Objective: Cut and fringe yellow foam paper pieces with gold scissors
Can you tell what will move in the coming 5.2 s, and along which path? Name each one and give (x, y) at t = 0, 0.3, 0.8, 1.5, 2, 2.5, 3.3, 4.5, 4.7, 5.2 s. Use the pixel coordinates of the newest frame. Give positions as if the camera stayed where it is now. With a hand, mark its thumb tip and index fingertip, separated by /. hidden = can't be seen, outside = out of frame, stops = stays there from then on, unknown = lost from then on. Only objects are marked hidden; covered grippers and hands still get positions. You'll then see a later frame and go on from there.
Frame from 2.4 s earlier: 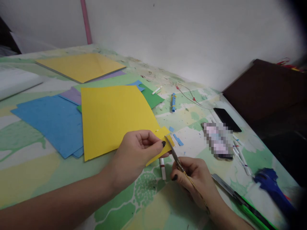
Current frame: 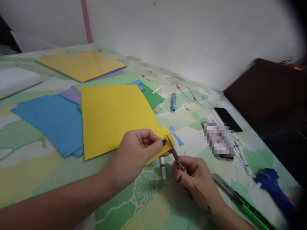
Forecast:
right hand: (165, 174)/(179, 180) (165, 176)/(179, 180) (164, 175)/(178, 180) (177, 173)/(179, 182) (182, 177)/(179, 184) (174, 174)/(179, 182) (165, 174)/(180, 181) (179, 173)/(178, 181) (178, 173)/(178, 182) (173, 172)/(180, 182)

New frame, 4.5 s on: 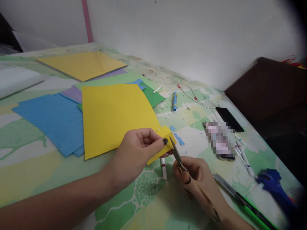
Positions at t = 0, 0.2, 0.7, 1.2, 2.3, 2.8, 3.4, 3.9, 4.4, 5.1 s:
right hand: (181, 174)/(179, 181) (179, 174)/(179, 182) (174, 173)/(181, 182) (167, 175)/(180, 182) (181, 176)/(179, 182) (176, 175)/(181, 182) (166, 175)/(182, 182) (171, 174)/(182, 183) (178, 176)/(181, 182) (169, 174)/(182, 182)

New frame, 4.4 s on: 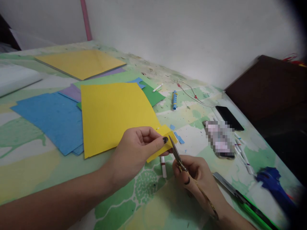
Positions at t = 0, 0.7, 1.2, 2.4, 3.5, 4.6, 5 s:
right hand: (178, 174)/(181, 180) (168, 172)/(181, 180) (165, 174)/(181, 181) (173, 175)/(182, 182) (167, 174)/(183, 181) (179, 178)/(182, 182) (177, 179)/(182, 183)

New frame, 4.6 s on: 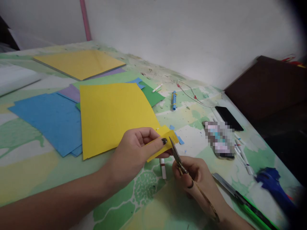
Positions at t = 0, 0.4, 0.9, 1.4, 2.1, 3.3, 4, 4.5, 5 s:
right hand: (178, 179)/(182, 183) (176, 181)/(182, 184) (175, 176)/(180, 183) (167, 176)/(182, 183) (165, 175)/(182, 184) (165, 175)/(181, 182) (183, 176)/(179, 183) (180, 176)/(180, 183) (172, 173)/(181, 181)

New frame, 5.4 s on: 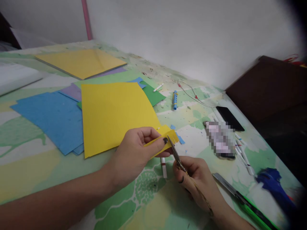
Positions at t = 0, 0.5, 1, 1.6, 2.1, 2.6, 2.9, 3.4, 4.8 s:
right hand: (167, 173)/(181, 182) (165, 175)/(182, 182) (166, 175)/(181, 182) (176, 178)/(182, 183) (181, 180)/(181, 185) (171, 177)/(180, 183) (170, 175)/(182, 183) (165, 175)/(180, 183) (172, 175)/(179, 182)

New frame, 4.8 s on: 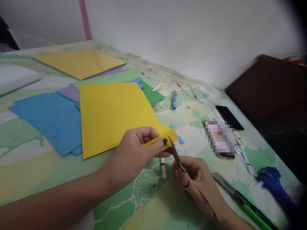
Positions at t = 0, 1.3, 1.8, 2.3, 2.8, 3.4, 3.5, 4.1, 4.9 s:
right hand: (171, 176)/(179, 183) (169, 176)/(183, 184) (170, 178)/(181, 184) (164, 175)/(181, 185) (164, 175)/(182, 183) (170, 176)/(180, 182) (172, 179)/(181, 183) (170, 178)/(181, 183) (165, 174)/(182, 184)

